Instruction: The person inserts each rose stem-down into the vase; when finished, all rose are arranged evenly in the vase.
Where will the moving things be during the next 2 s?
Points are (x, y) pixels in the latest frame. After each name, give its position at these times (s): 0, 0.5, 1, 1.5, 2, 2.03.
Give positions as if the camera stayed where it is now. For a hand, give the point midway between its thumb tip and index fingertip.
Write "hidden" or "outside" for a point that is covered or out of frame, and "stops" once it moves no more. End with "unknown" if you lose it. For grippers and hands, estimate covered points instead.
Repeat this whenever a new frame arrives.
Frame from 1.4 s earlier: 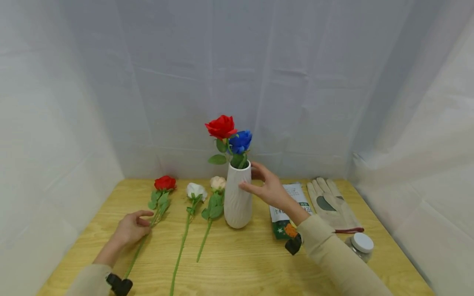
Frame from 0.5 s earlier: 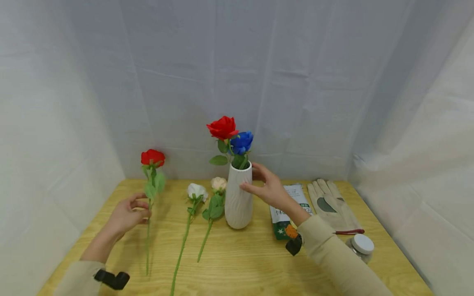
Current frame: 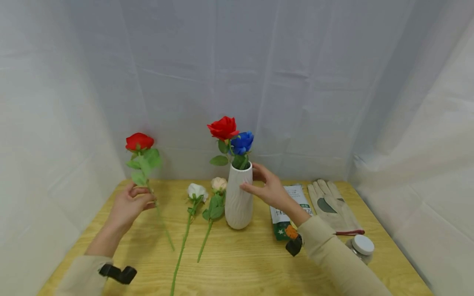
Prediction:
red rose: (144, 171) (139, 150) (135, 138) (136, 124) (150, 110) (152, 109)
left hand: (150, 184) (156, 168) (160, 155) (167, 137) (184, 134) (184, 134)

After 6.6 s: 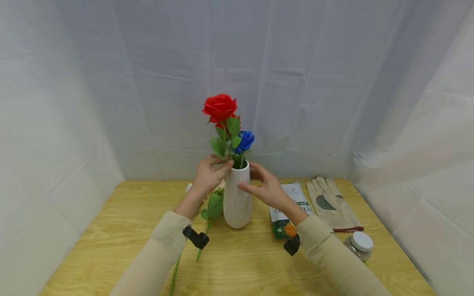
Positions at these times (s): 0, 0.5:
left hand: (226, 162) (221, 146)

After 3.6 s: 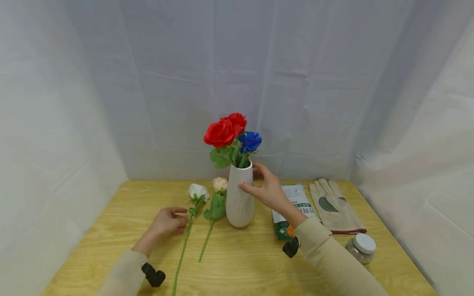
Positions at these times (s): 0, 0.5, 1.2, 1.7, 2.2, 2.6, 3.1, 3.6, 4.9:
white rose: (193, 215) (191, 214) (184, 203) (173, 183) (163, 164) (148, 146) (140, 138) (137, 129) (167, 133)
left hand: (184, 214) (185, 218) (178, 210) (171, 194) (171, 177) (165, 162) (163, 147) (165, 137) (194, 141)

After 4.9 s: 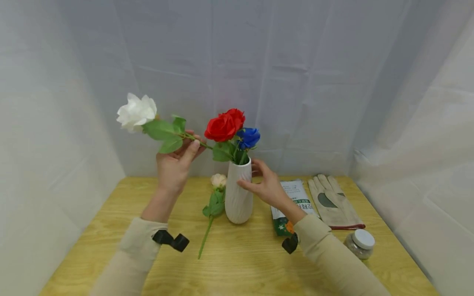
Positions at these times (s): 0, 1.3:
white rose: (164, 129) (209, 135)
left hand: (192, 138) (221, 151)

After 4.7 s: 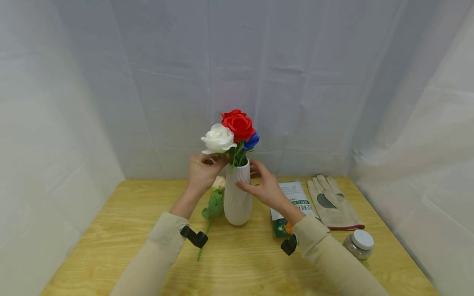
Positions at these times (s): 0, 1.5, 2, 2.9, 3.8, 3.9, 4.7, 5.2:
peach rose: (214, 205) (214, 205) (214, 205) (214, 207) (204, 184) (202, 180) (169, 148) (161, 134)
left hand: (222, 157) (207, 179) (206, 203) (206, 215) (201, 200) (201, 196) (192, 168) (192, 150)

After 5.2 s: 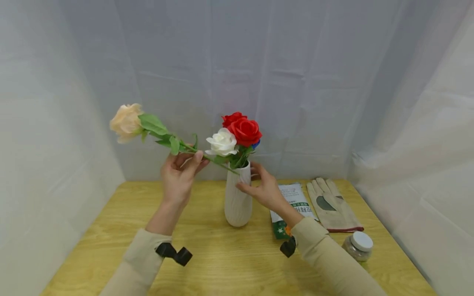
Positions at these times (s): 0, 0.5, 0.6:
left hand: (194, 152) (202, 149) (204, 150)

